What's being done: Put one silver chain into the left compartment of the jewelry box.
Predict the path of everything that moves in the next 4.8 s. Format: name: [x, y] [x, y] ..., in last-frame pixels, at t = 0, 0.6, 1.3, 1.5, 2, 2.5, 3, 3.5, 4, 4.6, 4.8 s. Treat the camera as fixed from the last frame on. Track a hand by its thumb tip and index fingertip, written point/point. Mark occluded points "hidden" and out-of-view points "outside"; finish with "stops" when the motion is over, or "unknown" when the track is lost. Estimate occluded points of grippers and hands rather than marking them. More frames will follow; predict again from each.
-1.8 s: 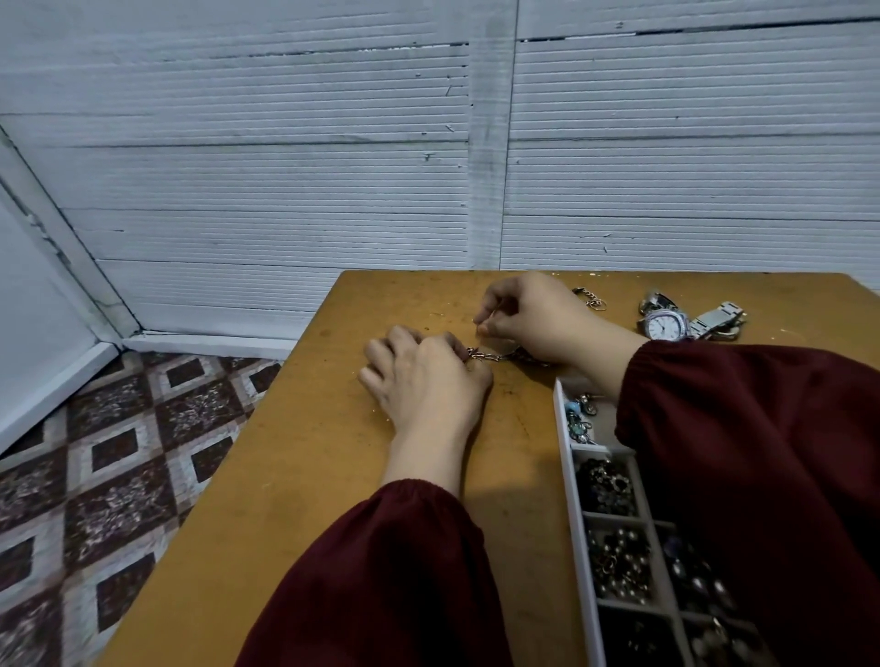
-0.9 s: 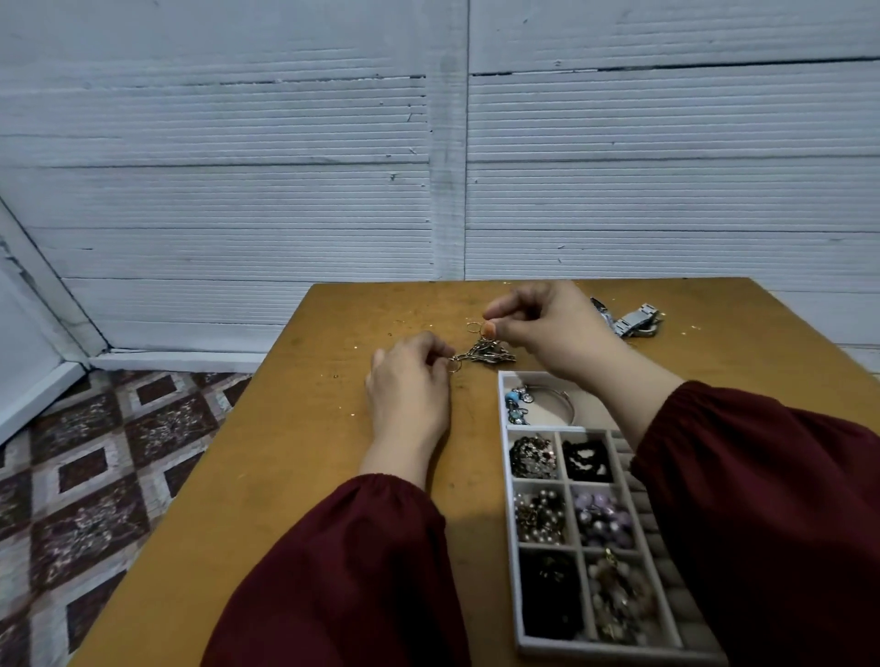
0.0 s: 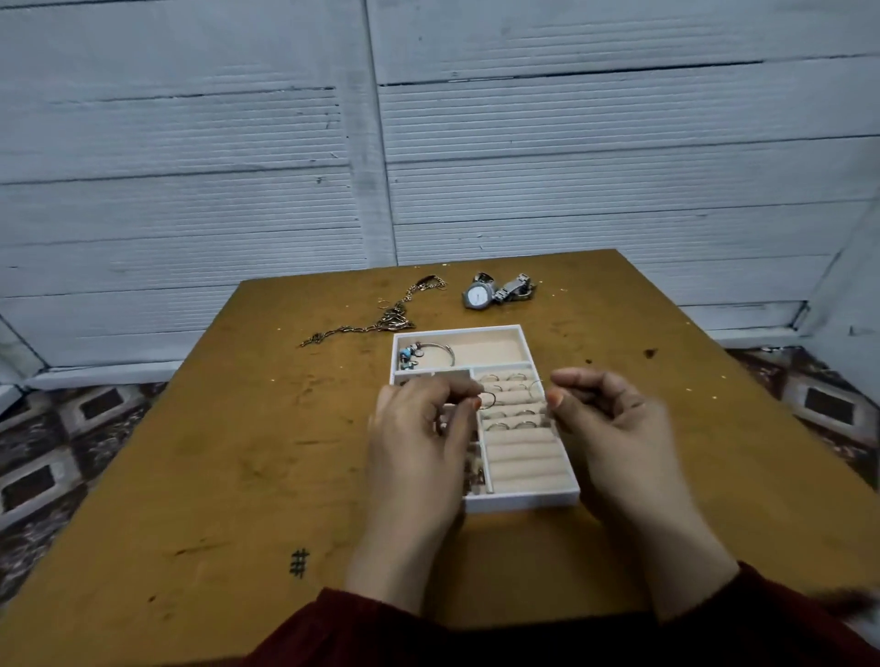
thin metal ring: [485, 400] [509, 436] [509, 438] [507, 440] stops
thin metal ring: [539, 393] [557, 414] [555, 413] [553, 414] [552, 416] [535, 430] [522, 435] [522, 437] [528, 438] stops
left hand: [471, 397]/[488, 387] [497, 434]/[502, 428] [495, 431]/[503, 423] [491, 433]/[499, 428] [493, 440]/[501, 435] [395, 403]/[396, 378] [380, 420]/[370, 392] stops
right hand: [546, 391]/[550, 376] [565, 413]/[574, 408] [564, 413]/[570, 407] [563, 414]/[569, 409] [562, 414]/[572, 407] [544, 426]/[540, 412] [533, 428]/[524, 419] [535, 428]/[521, 422] [548, 428]/[529, 421] [552, 432]/[531, 426] [549, 434]/[530, 431]

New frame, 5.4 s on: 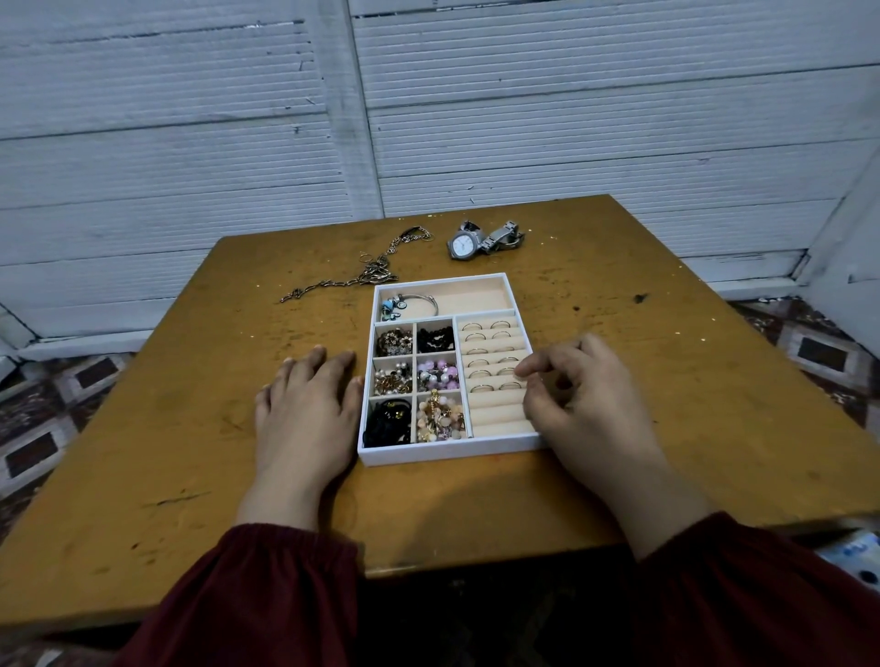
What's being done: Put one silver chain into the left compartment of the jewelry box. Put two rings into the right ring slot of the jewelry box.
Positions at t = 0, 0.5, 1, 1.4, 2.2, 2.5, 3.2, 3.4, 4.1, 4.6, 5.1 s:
silver chain bracelet with dark plate: [408, 235] [408, 235] [408, 235] [408, 235] [408, 235] [408, 235] [401, 241] [402, 243] [400, 242] [398, 226] [393, 184]
left hand: [355, 371]/[346, 343] [356, 370]/[347, 343] [352, 367]/[347, 345] [348, 328]/[350, 309] [349, 241]/[357, 232] [363, 242]/[362, 236] [366, 247]/[361, 248] [364, 249]/[353, 248] [359, 247]/[358, 249] [356, 243]/[359, 230] [365, 255]/[361, 235]
right hand: [526, 377]/[511, 369] [524, 384]/[504, 380] [527, 376]/[512, 359] [489, 321]/[477, 307] [415, 232]/[398, 225] [418, 208]/[401, 208] [413, 225]/[398, 226] [416, 223]/[405, 227] [402, 231]/[407, 225] [392, 210]/[396, 208] [385, 154]/[388, 155]

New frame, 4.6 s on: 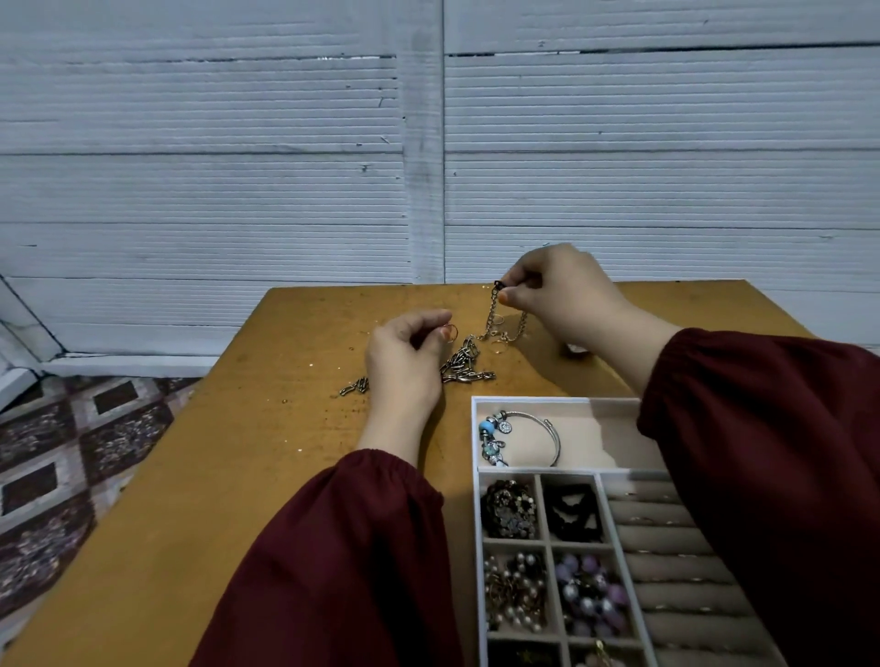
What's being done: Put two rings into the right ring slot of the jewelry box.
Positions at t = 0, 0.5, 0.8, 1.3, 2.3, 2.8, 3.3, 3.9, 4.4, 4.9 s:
silver chain bracelet with dark plate: [500, 309] [525, 271] [556, 276] [682, 360] [621, 451] [595, 475] [578, 496] [574, 506] stops
thin metal ring: [450, 331] [474, 352] [481, 383] [470, 492] [465, 486] [464, 481] [464, 483] [464, 481] [464, 484] [517, 520]
left hand: [444, 327]/[450, 311] [466, 356]/[469, 333] [473, 391]/[474, 369] [454, 494]/[453, 470] [450, 485]/[453, 467] [450, 481]/[448, 458] [448, 478]/[451, 460] [451, 476]/[455, 464] [452, 480]/[457, 460] [498, 523]/[508, 494]
right hand: [497, 290]/[500, 286] [521, 231]/[521, 230] [551, 214]/[555, 212] [673, 258]/[674, 255] [613, 384]/[624, 381] [590, 435]/[596, 432] [585, 467]/[578, 473] [568, 488]/[567, 489] [578, 479]/[572, 482] [766, 523]/[739, 510]

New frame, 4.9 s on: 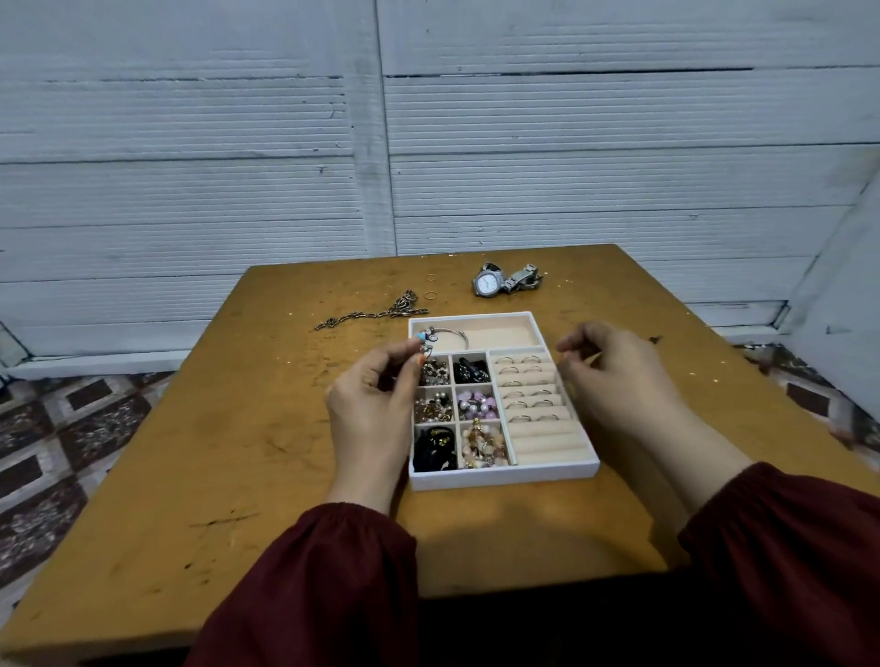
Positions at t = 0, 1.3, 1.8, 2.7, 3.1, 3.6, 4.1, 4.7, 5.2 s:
thin metal ring: [425, 349] [524, 416] [522, 425] [518, 431] stops
left hand: [417, 358]/[419, 337] [538, 426]/[543, 410] [531, 429]/[538, 422] [515, 433]/[528, 432] [518, 434]/[527, 427] [515, 423]/[524, 419] [528, 383]/[527, 375] [422, 278]/[422, 276] [432, 277]/[427, 272]
right hand: [569, 354]/[557, 350] [588, 416]/[587, 379] [589, 418]/[588, 380] [589, 416]/[588, 378] [589, 416]/[589, 377] [590, 416]/[589, 380] [601, 366]/[593, 353] [464, 286]/[455, 279] [445, 266]/[431, 262]

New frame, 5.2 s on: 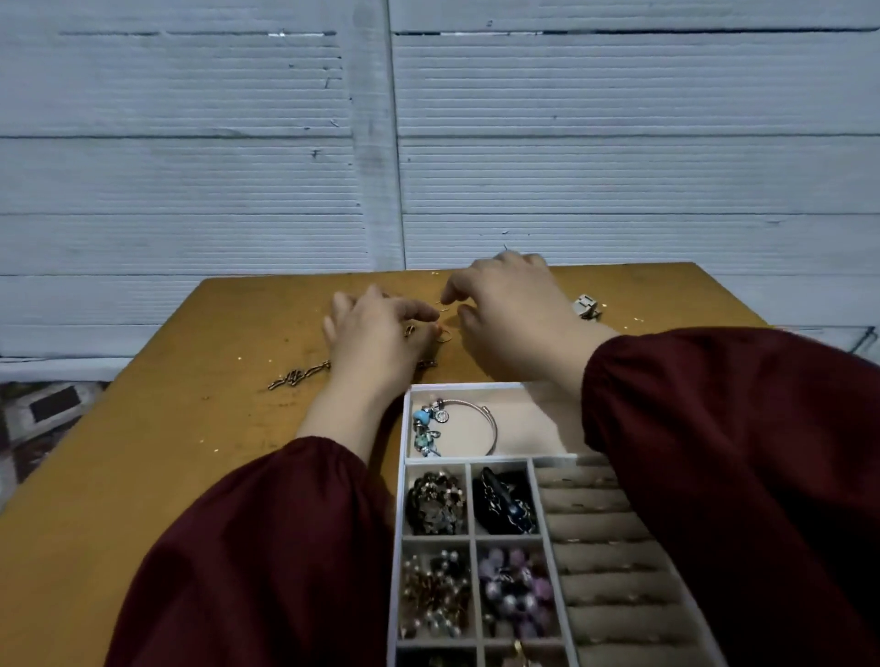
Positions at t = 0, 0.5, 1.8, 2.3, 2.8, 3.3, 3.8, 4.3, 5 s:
thin gold ring: [444, 334] hidden [432, 329] [425, 312] [440, 375] [566, 621] outside outside outside
thin metal ring: hidden hidden [439, 306] [447, 302] [561, 406] [704, 646] outside outside outside
left hand: [441, 313]/[434, 304] [439, 323]/[444, 316] [424, 316]/[433, 311] [425, 312]/[421, 305] [432, 376]/[428, 369] [543, 599]/[557, 588] outside outside outside
right hand: [461, 300]/[441, 291] [444, 284]/[428, 278] [443, 304]/[443, 295] [453, 300]/[447, 294] [561, 398]/[575, 397] [699, 616]/[718, 630] outside outside outside

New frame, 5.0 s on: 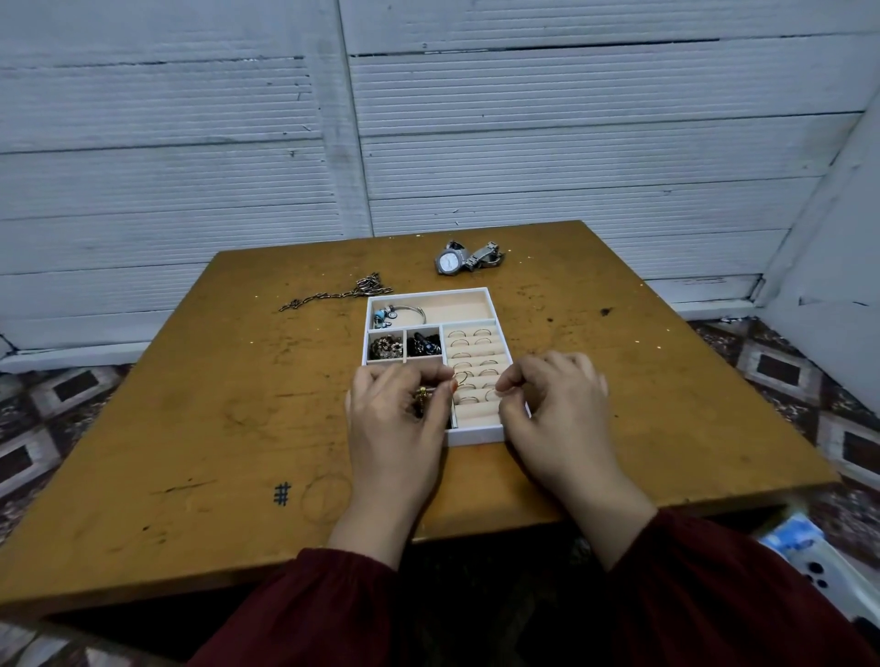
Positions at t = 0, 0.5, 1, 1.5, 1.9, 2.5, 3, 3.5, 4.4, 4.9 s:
thin gold ring: [461, 377] [460, 377] [460, 378] [461, 379] [468, 389] [471, 408] [473, 413] stops
left hand: [451, 379]/[454, 367] [451, 381]/[453, 369] [452, 381]/[453, 369] [454, 382]/[453, 370] [460, 386]/[462, 376] [465, 402]/[466, 398] [465, 404]/[474, 405] [457, 406]/[470, 405] [445, 394]/[463, 396] [462, 341]/[467, 323]
right hand: [514, 388]/[500, 390] [517, 390]/[504, 393] [520, 390]/[505, 393] [532, 378]/[517, 363] [537, 397]/[544, 355] [535, 399]/[545, 356] [534, 397]/[544, 357] [534, 397]/[544, 356] [536, 396]/[546, 357] [542, 354]/[544, 334]

